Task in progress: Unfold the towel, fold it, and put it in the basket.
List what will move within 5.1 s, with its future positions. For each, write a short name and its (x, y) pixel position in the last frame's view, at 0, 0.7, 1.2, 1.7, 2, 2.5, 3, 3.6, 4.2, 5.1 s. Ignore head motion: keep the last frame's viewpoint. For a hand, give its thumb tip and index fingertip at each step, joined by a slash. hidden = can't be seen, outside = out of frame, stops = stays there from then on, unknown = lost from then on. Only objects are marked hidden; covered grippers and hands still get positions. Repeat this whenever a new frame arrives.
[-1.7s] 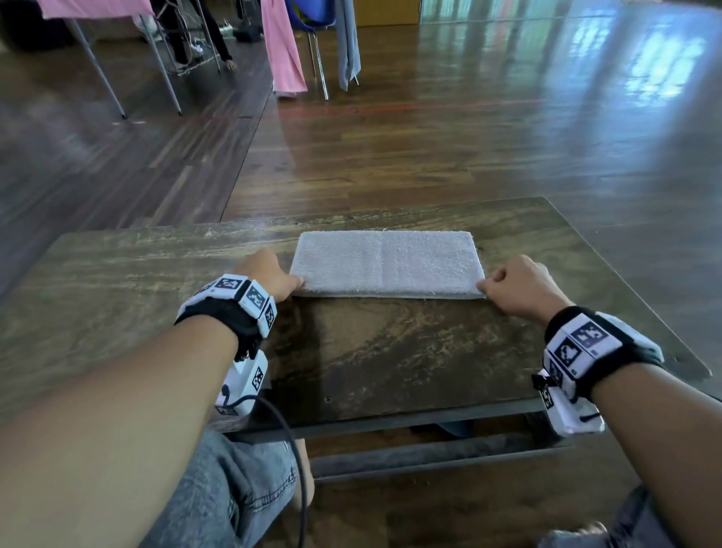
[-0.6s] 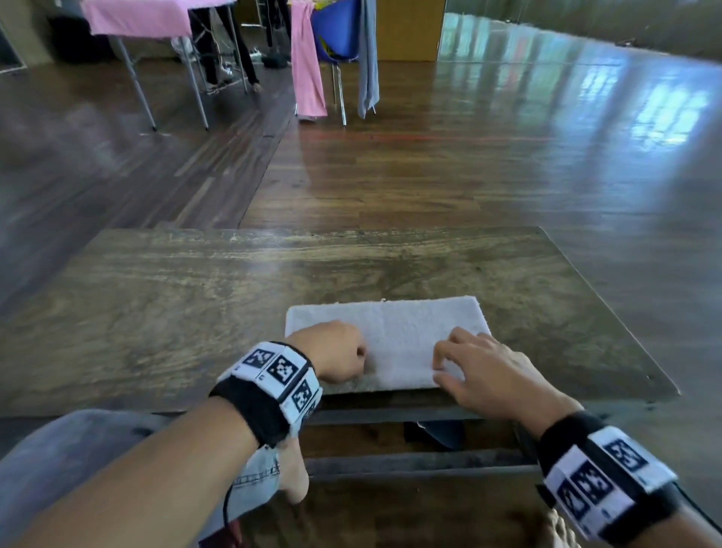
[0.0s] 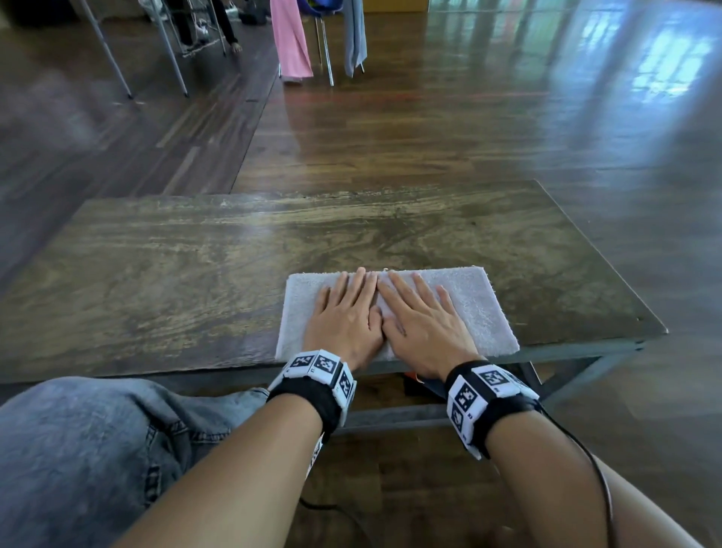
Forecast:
left hand: (374, 304)/(371, 271) (371, 305)/(348, 268) (346, 302)/(322, 270) (314, 298)/(304, 272) (337, 288)/(313, 244) (422, 304)/(402, 271) (368, 295)/(345, 296) (333, 358)/(372, 308) (341, 359)/(371, 317) (361, 278)/(351, 296)
right hand: (386, 313)/(382, 275) (424, 308)/(444, 269) (432, 307)/(470, 270) (468, 299)/(489, 275) (479, 297)/(504, 264) (428, 298)/(441, 265) (436, 290)/(440, 271) (463, 376)/(433, 315) (460, 373)/(424, 321) (433, 284)/(439, 291)

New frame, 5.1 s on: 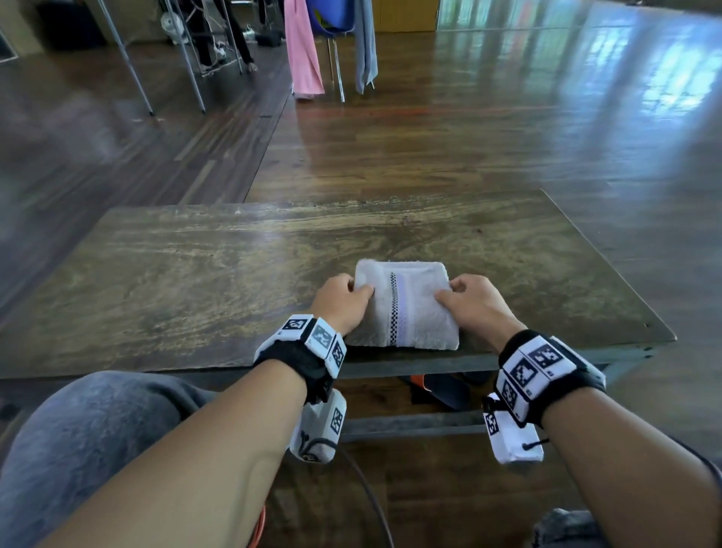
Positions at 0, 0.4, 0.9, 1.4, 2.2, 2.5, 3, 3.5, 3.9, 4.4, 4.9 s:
light grey towel with checkered stripe: (403, 304) (404, 299) (408, 293) (408, 291) (366, 294) (363, 296) (365, 296) (369, 295) (368, 297) (368, 300) (363, 303)
left hand: (368, 281)/(358, 299) (365, 278)/(355, 292) (372, 262)/(360, 274) (373, 256)/(355, 259) (419, 317)/(412, 296) (400, 310)/(402, 317) (413, 305)/(402, 326) (426, 299)/(421, 322) (423, 319)/(424, 304) (368, 292)/(361, 264) (350, 288)/(338, 262)
right hand: (439, 288)/(444, 296) (443, 284)/(448, 295) (435, 265)/(449, 275) (435, 262)/(448, 258) (424, 313)/(420, 306) (416, 316)/(411, 305) (425, 300)/(416, 295) (423, 305)/(425, 338) (417, 286)/(407, 280) (381, 290)/(381, 278) (367, 288)/(396, 261)

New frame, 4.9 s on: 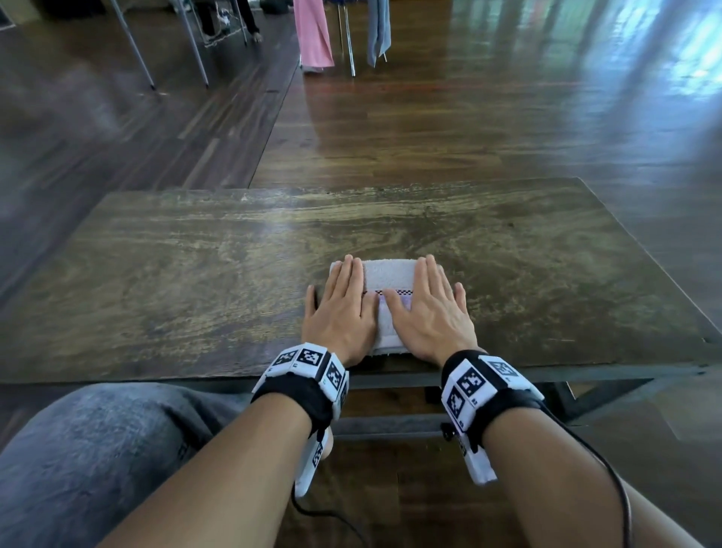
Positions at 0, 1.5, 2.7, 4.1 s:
light grey towel with checkered stripe: (385, 305) (138, 153) (161, 529) (188, 506)
left hand: (372, 290)/(358, 259) outside (138, 547)/(128, 538) (166, 547)/(167, 483)
right hand: (391, 289)/(422, 259) (221, 97)/(226, 112) (183, 496)/(177, 493) (178, 497)/(206, 456)

